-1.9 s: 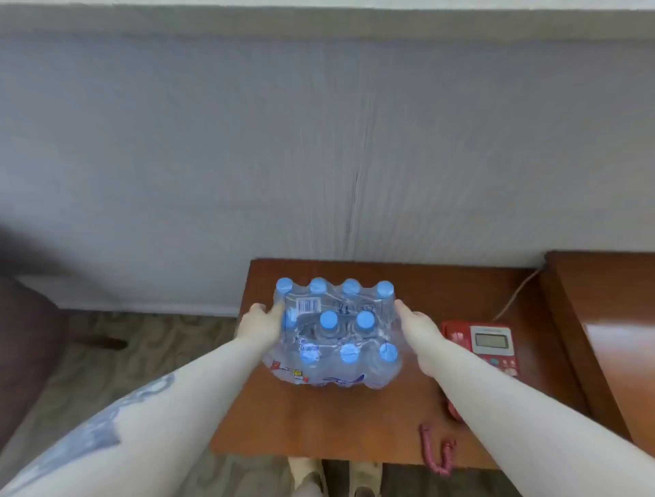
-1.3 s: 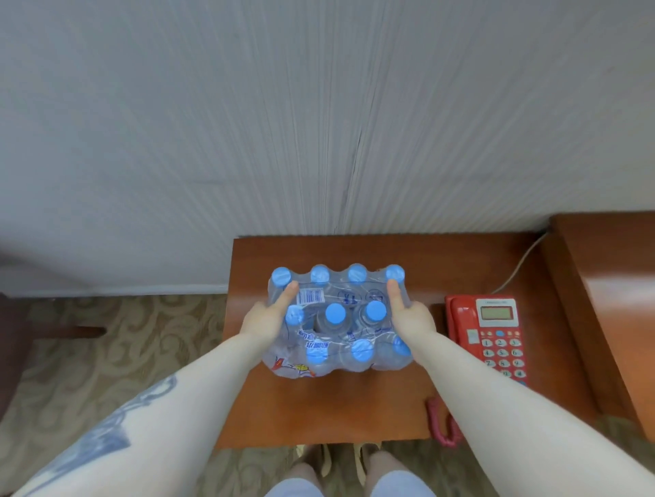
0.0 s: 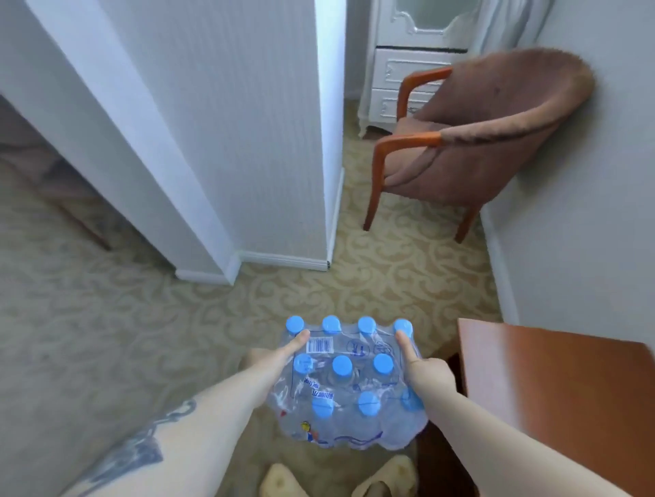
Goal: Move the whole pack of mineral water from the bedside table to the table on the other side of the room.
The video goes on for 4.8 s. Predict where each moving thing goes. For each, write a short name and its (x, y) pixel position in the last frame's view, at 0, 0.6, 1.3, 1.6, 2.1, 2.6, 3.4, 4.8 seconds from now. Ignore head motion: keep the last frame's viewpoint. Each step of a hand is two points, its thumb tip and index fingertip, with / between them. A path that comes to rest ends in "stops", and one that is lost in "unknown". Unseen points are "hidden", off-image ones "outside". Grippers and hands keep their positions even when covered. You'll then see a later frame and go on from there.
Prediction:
shrink-wrapped pack of water bottles: (348, 383) (103, 361) outside outside outside outside outside outside
water bottle with blue cap: (342, 374) (100, 362) outside outside outside outside outside outside
water bottle with blue cap: (381, 373) (140, 333) (5, 232) outside outside outside outside outside
left hand: (309, 329)/(284, 359) (15, 366)/(29, 394) outside outside outside outside outside outside
right hand: (395, 329)/(404, 378) (117, 296)/(178, 313) outside/(28, 218) outside outside outside outside outside

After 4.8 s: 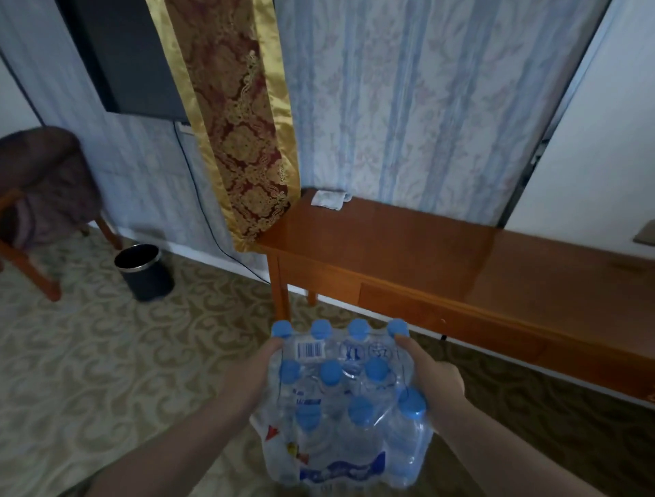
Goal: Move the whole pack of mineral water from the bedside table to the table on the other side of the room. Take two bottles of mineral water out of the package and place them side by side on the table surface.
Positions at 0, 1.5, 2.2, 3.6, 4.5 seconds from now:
shrink-wrapped pack of water bottles: (341, 404) (332, 193) (331, 196) (330, 190) (330, 187)
water bottle with blue cap: (332, 384) (331, 180) stops
water bottle with blue cap: (376, 382) (350, 181) (351, 185) (348, 175) (340, 149)
left hand: (286, 339)/(289, 360) (316, 158)/(310, 176) (315, 160)/(308, 185) (343, 170)/(338, 169) (336, 180)/(338, 171)
right hand: (393, 340)/(399, 363) (361, 164)/(365, 188) (364, 165)/(365, 191) (341, 165)/(354, 163) (336, 134)/(347, 137)

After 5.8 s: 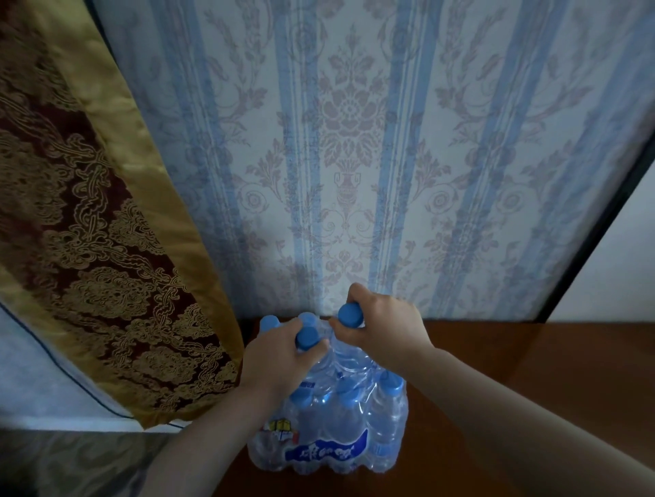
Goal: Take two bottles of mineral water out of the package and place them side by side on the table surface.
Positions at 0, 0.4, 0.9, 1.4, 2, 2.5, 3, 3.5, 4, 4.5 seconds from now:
water bottle with blue cap: (315, 369) (311, 365) (307, 348) (309, 343) (375, 250) (485, 333) (483, 355) (479, 343) (475, 332) (465, 300)
water bottle with blue cap: (351, 356) (350, 347) (355, 330) (360, 312) (483, 259) (550, 330) (546, 357) (524, 345) (516, 334) (502, 296)
left hand: (329, 340)/(305, 351) (326, 327)/(294, 342) (319, 298)/(286, 319) (324, 297)/(290, 314) (394, 170)/(343, 195) (505, 278)/(466, 289) (494, 319)/(468, 323) (491, 315)/(462, 321) (489, 309)/(467, 296) (475, 278)/(458, 266)
right hand: (331, 321)/(354, 312) (328, 308)/(352, 301) (337, 281)/(363, 278) (352, 261)/(376, 260) (494, 178)/(523, 189) (539, 272)/(563, 275) (526, 322)/(544, 319) (511, 313)/(529, 311) (502, 310)/(514, 300) (497, 276)/(505, 266)

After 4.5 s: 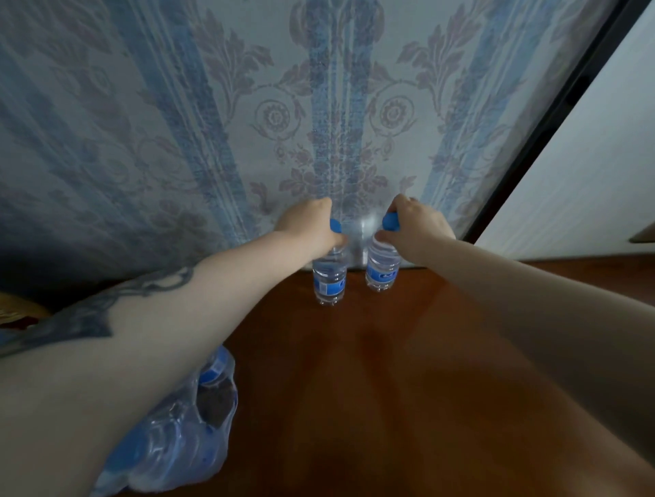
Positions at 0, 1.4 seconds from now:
water bottle with blue cap: (330, 266) (343, 250)
left hand: (347, 234)/(324, 219) (350, 236)/(349, 201)
right hand: (379, 229)/(394, 213) (365, 230)/(382, 208)

